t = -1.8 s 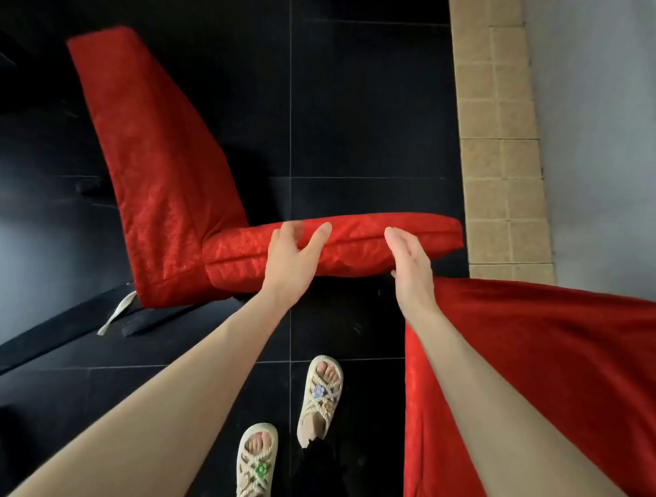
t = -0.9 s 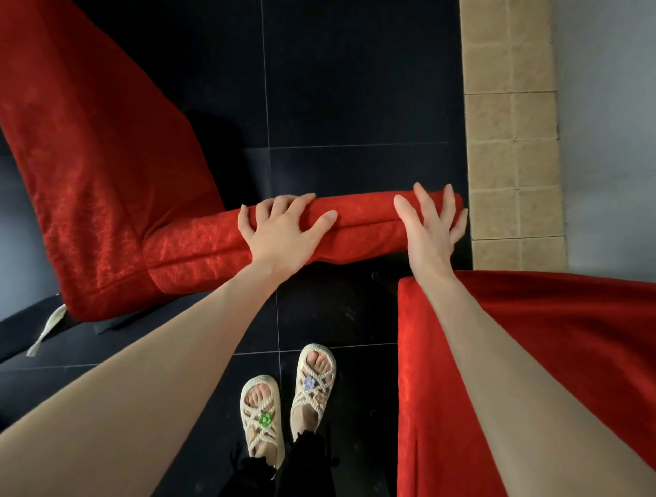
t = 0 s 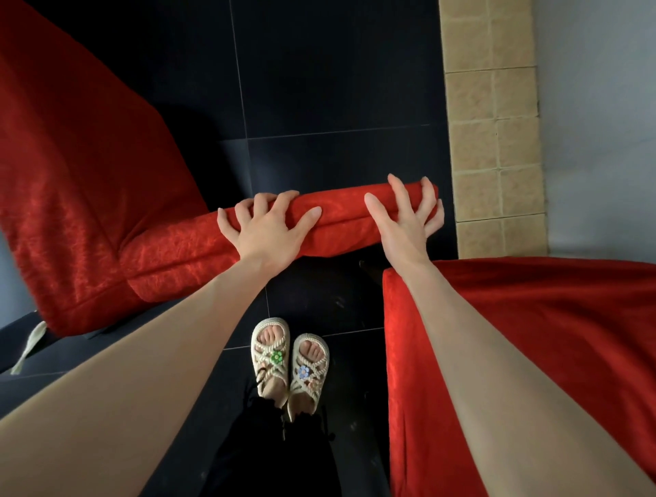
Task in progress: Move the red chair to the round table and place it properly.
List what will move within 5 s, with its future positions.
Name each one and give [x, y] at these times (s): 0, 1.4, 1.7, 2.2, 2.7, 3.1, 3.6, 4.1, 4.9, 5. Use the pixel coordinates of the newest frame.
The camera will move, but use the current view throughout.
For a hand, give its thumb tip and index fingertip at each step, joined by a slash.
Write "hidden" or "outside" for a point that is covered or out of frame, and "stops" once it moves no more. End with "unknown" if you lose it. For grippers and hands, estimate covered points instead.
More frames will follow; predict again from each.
red covered chair: [159, 244] [164, 247] [162, 249] [158, 247] [134, 251] [92, 256] outside outside outside outside
left hand: [316, 204]/[297, 189] [335, 195]/[311, 195] [336, 197]/[310, 199] [332, 195]/[298, 209] [316, 193]/[282, 215] [280, 172]/[249, 205] outside unknown
right hand: [369, 193]/[388, 174] [389, 190]/[407, 180] [390, 191]/[410, 183] [382, 192]/[395, 185] [374, 187]/[392, 186] [358, 151]/[385, 157] [18, 106]/[153, 138] unknown

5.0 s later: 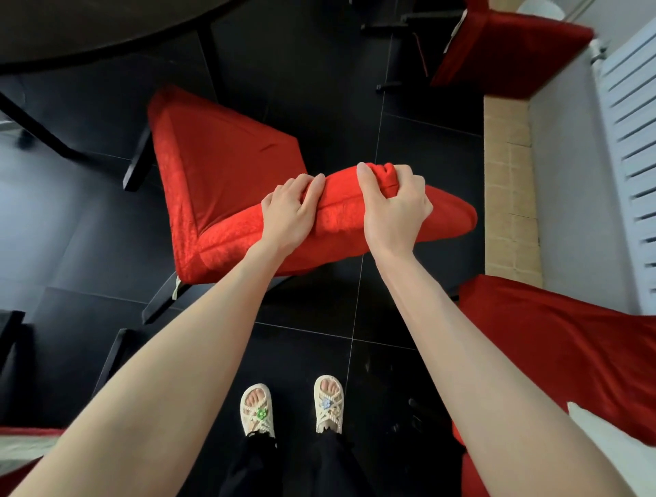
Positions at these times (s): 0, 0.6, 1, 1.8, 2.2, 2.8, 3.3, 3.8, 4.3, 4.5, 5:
red covered chair: [251, 210] [218, 213] [208, 209] [237, 226] [212, 234] [187, 237] [162, 248] [147, 256] [140, 258] [131, 252] [118, 238]
left hand: [316, 175]/[321, 192] [266, 173]/[272, 201] [244, 169]/[265, 194] [178, 212]/[154, 202] [130, 240]/[52, 216] [50, 263]/outside outside outside outside outside outside
right hand: [364, 160]/[370, 177] [323, 172]/[301, 189] [312, 179]/[292, 185] [265, 216]/[275, 200] [247, 231]/[275, 202] [226, 234]/[270, 204] [183, 246]/[239, 211] [169, 266]/[220, 240] [149, 287]/[207, 257] [121, 279]/[187, 251] [92, 263]/[162, 240]

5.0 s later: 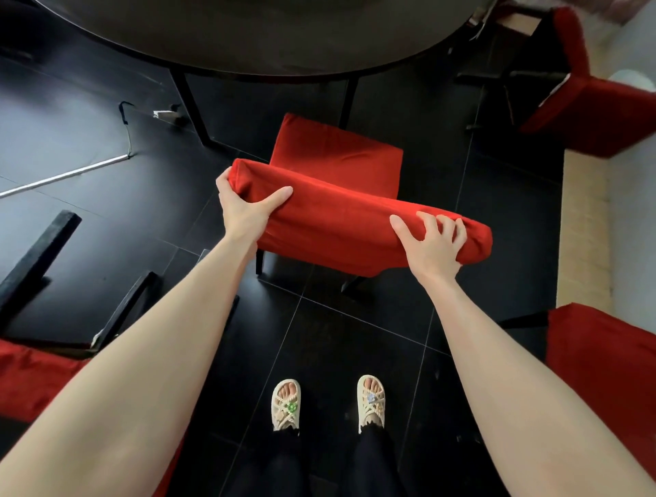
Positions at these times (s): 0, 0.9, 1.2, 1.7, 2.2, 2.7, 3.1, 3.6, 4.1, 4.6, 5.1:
red covered chair: [333, 210] [308, 206] [309, 206] [325, 222] [325, 222] [325, 222] [325, 222] hidden hidden hidden hidden
left hand: [292, 186]/[241, 167] [237, 188]/[194, 174] [235, 190]/[185, 177] [281, 147]/[237, 128] [494, 87]/[445, 63] outside outside outside outside outside outside
right hand: [397, 216]/[417, 211] [344, 208]/[372, 203] [346, 206]/[375, 198] [402, 173]/[429, 168] [636, 127]/[651, 129] outside outside outside outside outside outside

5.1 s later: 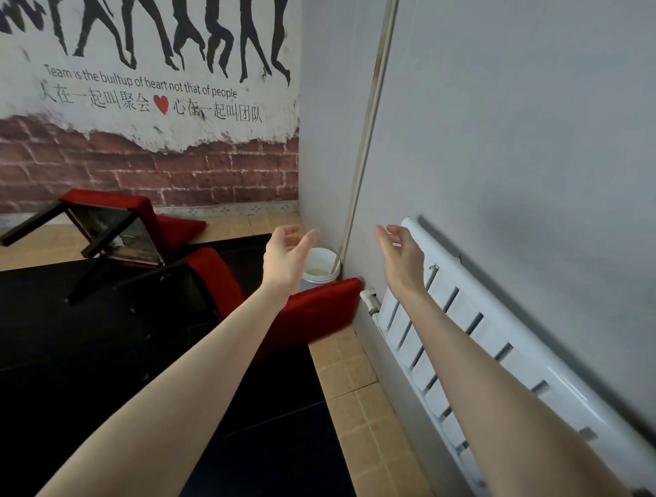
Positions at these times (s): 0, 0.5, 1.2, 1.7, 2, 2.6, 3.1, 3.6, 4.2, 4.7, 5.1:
red covered chair: [287, 323] [287, 323] [287, 323] [287, 323] [287, 323] [256, 324] [255, 326] [254, 328] [255, 326] [251, 324] [247, 309]
left hand: [315, 227]/[299, 224] [311, 190]/[301, 193] [311, 211]/[303, 217] [318, 238]/[312, 245] [316, 259]/[312, 263] [324, 278]/[318, 285] [326, 280]/[321, 290] [328, 281]/[320, 290] [327, 279]/[318, 290] [325, 277]/[315, 287] [316, 261]/[307, 270]
right hand: [378, 225]/[382, 227] [349, 191]/[352, 196] [341, 212]/[344, 219] [340, 240]/[343, 245] [340, 257]/[344, 261] [343, 274]/[354, 273] [342, 276]/[354, 274] [339, 277]/[360, 276] [339, 277]/[360, 275] [336, 273]/[358, 271] [327, 255]/[348, 251]

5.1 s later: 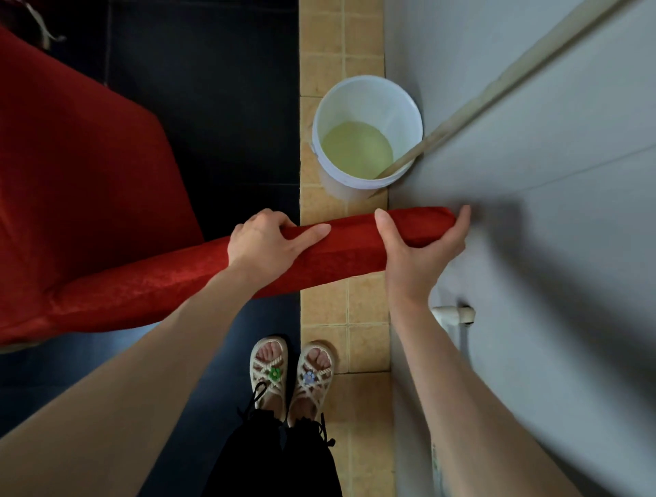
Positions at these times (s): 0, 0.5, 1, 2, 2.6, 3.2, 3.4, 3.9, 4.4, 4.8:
red covered chair: [128, 272] [46, 280] outside outside outside hidden hidden hidden hidden hidden
left hand: [330, 223]/[299, 231] [242, 198]/[231, 218] outside/[69, 180] unknown
right hand: [378, 210]/[461, 203] [361, 175]/[408, 152] outside unknown

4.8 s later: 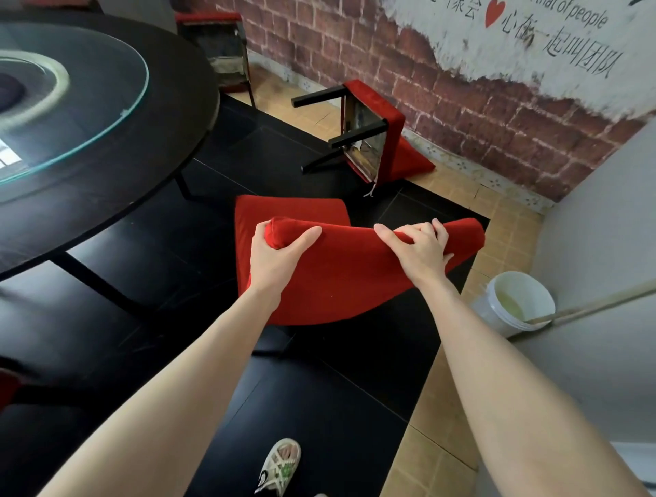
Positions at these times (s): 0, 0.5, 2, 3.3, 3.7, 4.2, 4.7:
red covered chair: [328, 261] [288, 269] [306, 265] [306, 265] hidden hidden hidden
left hand: [320, 226]/[289, 219] [251, 236]/[230, 234] [178, 226]/[165, 218] outside outside outside outside
right hand: [377, 223]/[383, 239] [325, 231]/[339, 244] [282, 223]/[310, 213] outside outside outside outside

